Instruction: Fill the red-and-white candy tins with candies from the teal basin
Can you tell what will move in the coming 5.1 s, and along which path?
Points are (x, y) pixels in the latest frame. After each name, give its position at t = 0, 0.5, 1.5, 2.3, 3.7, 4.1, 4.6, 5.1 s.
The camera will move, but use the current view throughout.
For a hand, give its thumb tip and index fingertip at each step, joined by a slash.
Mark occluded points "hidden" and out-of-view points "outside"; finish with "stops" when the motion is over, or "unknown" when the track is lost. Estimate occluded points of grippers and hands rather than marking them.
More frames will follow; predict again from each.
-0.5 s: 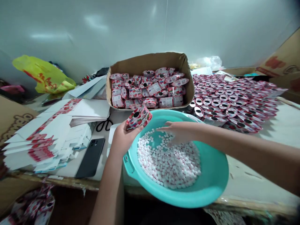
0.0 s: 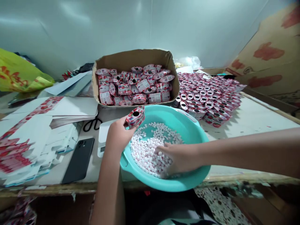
red-and-white candy tin: (135, 117) (140, 120) (143, 122) (146, 124) stops
handful of white candies: hidden hidden (155, 122) (152, 110) (149, 106) (146, 104) (145, 107) (144, 107)
left hand: (137, 126)/(136, 120) (140, 127)/(139, 121) (141, 127)/(143, 121) (145, 130)/(143, 123) (147, 135)/(146, 125) stops
right hand: (163, 180)/(155, 152) (149, 175)/(146, 147) (156, 132)/(152, 130) (149, 118)/(148, 117) (139, 113)/(143, 114) (135, 109)/(139, 109) (132, 112)/(137, 111) (132, 111)/(138, 109)

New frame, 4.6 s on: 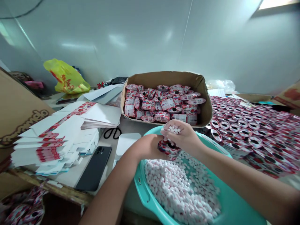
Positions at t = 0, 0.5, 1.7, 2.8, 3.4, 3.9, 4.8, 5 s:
red-and-white candy tin: (169, 149) (169, 149) (169, 147) hidden (168, 143) (167, 137) (159, 128) (159, 128)
right hand: (160, 133)/(164, 132) (160, 132)/(166, 131) (163, 130)/(166, 132) (168, 128)/(164, 120) (169, 126)/(168, 110) (178, 120)/(171, 114) (170, 122)/(166, 118) (169, 122)/(165, 120)

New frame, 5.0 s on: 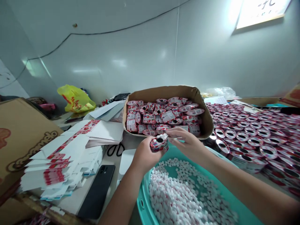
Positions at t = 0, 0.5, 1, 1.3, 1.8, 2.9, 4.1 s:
red-and-white candy tin: (159, 143) (158, 144) (158, 145) (158, 144) (158, 144) (158, 146) (162, 151)
left hand: (166, 151)/(161, 141) (166, 150)/(161, 142) (165, 153)/(160, 143) (165, 153)/(160, 144) (165, 152)/(161, 142) (164, 153)/(162, 144) (168, 158)/(165, 154)
right hand: (168, 137)/(164, 135) (166, 140)/(162, 134) (166, 146)/(162, 136) (166, 146)/(161, 135) (166, 148)/(160, 136) (165, 150)/(157, 140) (164, 150)/(158, 150)

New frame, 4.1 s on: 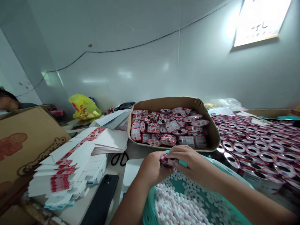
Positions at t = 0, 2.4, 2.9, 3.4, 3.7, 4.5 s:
red-and-white candy tin: (168, 161) hidden (165, 158) (161, 152) (165, 155) (168, 160)

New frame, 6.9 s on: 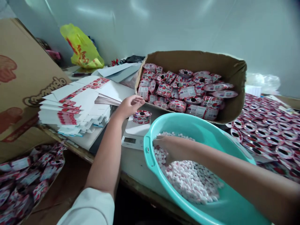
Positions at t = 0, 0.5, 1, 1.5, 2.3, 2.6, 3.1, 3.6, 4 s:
left hand: (145, 102)/(143, 100) (140, 98)/(140, 102) (143, 100)/(139, 108) (142, 101)/(140, 106) (138, 97)/(135, 106) stops

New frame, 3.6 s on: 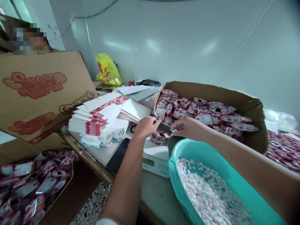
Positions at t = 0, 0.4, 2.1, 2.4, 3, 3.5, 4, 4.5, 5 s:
teal plastic basin: (225, 189) (225, 189) (225, 189) (225, 189) (225, 189) (225, 189) (225, 189) (242, 219) (241, 216)
left hand: (161, 119)/(156, 127) (160, 119)/(156, 126) (161, 130)/(159, 131) (161, 127)/(158, 129) (161, 126)/(157, 128) (160, 124)/(157, 128) (158, 127)/(156, 130) (157, 126)/(156, 129) (160, 128)/(157, 131)
right hand: (172, 132)/(171, 132) (164, 133)/(161, 133) unknown

